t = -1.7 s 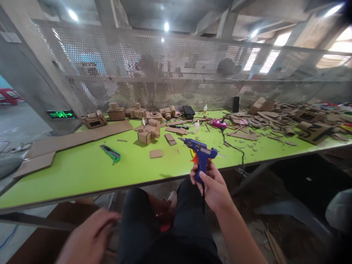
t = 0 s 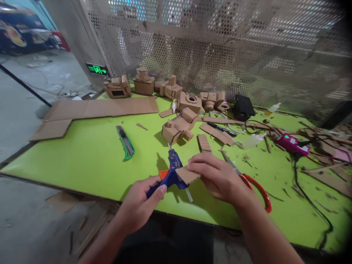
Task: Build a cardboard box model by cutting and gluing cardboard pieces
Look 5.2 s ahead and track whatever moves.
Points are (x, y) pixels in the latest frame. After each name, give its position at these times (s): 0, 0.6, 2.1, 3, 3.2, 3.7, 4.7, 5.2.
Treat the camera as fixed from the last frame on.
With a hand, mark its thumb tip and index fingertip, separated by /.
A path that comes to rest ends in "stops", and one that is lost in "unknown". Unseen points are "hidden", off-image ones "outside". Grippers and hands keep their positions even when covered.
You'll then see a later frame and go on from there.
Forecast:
blue hot glue gun: (174, 169) (171, 173) (177, 174) (198, 178) (197, 179) (196, 180) (195, 181) (193, 177)
small square cardboard piece: (188, 175) (179, 173) (268, 175) (282, 178) stops
left hand: (167, 185)/(163, 197) (165, 189)/(163, 197) (166, 191)/(165, 197) (187, 197)/(182, 202) (186, 196)/(180, 203) (184, 199)/(179, 205) (182, 199)/(177, 206) (182, 194)/(175, 203)
right hand: (199, 172)/(182, 169) (189, 174)/(178, 167) (267, 178)/(272, 171) (207, 180)/(202, 180) (210, 182)/(202, 182) (210, 182)/(203, 184) (255, 210)/(253, 216) unknown

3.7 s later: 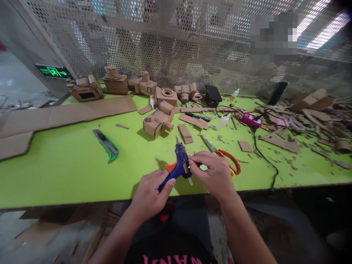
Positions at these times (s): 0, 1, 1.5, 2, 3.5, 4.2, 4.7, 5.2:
blue hot glue gun: (181, 162) (180, 163) (178, 160) (180, 162) (181, 165) (181, 165) (182, 166) (204, 174)
left hand: (173, 180)/(170, 186) (171, 180)/(168, 187) (170, 176)/(166, 186) (171, 178)/(165, 188) (172, 182)/(168, 190) (172, 184)/(172, 186) (172, 182)/(166, 191) (193, 184)/(190, 175)
right hand: (192, 159)/(186, 162) (225, 170)/(224, 174) unknown

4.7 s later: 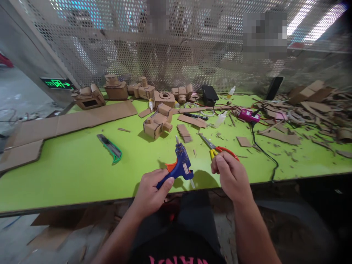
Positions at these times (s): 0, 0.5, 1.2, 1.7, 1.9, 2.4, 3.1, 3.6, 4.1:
blue hot glue gun: (181, 163) (202, 168) (219, 164) stops
left hand: (173, 178)/(168, 187) (192, 178)/(189, 171) (215, 173)/(200, 176) (211, 173)/(198, 177) (211, 173)/(201, 176) (212, 174)/(205, 176) (211, 173)/(208, 174) stops
right hand: (218, 155)/(216, 168) (301, 199)/(299, 197) (222, 160)/(216, 154) (220, 163)/(215, 155) (219, 162)/(215, 157) (220, 159)/(216, 153) (218, 162)/(217, 152) (221, 164)/(219, 152) (231, 165)/(227, 161)

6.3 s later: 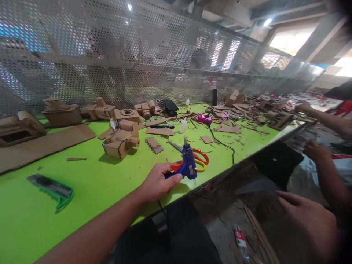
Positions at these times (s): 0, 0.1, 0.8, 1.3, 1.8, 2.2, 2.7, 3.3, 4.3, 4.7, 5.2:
blue hot glue gun: (188, 163) (189, 163) (188, 165) (189, 166) (190, 166) (188, 164) (189, 169) (193, 179) (195, 178) (193, 176) (194, 175)
left hand: (185, 176)/(184, 180) (187, 177)/(184, 180) (183, 178)/(186, 172) (184, 181)/(187, 178) (184, 181)/(188, 175) (183, 178)/(187, 171) (181, 181)/(184, 180) (182, 191)/(189, 182) (186, 190)/(192, 182) (185, 188)/(191, 179) (186, 190)/(193, 177)
right hand: (277, 190)/(273, 191) (249, 182)/(250, 182) (194, 162)/(194, 157) (195, 164)/(197, 162) (197, 164)/(197, 162) (216, 163)/(219, 174) (239, 173)/(235, 169) (203, 169)/(200, 168) (213, 173)/(211, 177) (210, 169)/(207, 164) (203, 170)/(205, 176)

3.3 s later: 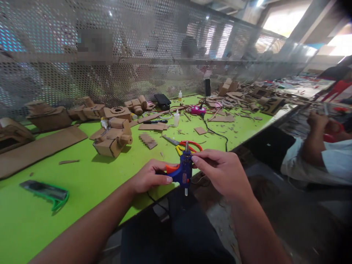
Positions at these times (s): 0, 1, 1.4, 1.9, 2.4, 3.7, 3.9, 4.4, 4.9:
right hand: (193, 158)/(190, 158) (202, 162)/(200, 166) (199, 158)/(197, 154) (192, 160)/(194, 166) (201, 156)/(193, 155) unknown

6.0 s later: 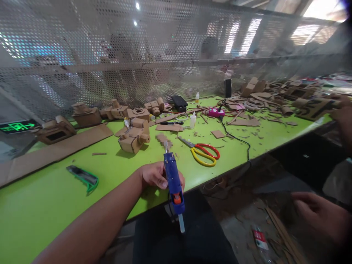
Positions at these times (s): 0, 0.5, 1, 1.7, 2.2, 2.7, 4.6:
blue hot glue gun: (173, 183) (176, 189) (178, 190) (172, 181) (174, 150) (173, 150) (170, 148)
left hand: (166, 190)/(180, 190) (168, 194)/(180, 196) (169, 195)/(178, 198) (162, 187)/(176, 188) (169, 163)/(184, 157) (171, 157)/(189, 156) (169, 153)/(179, 157)

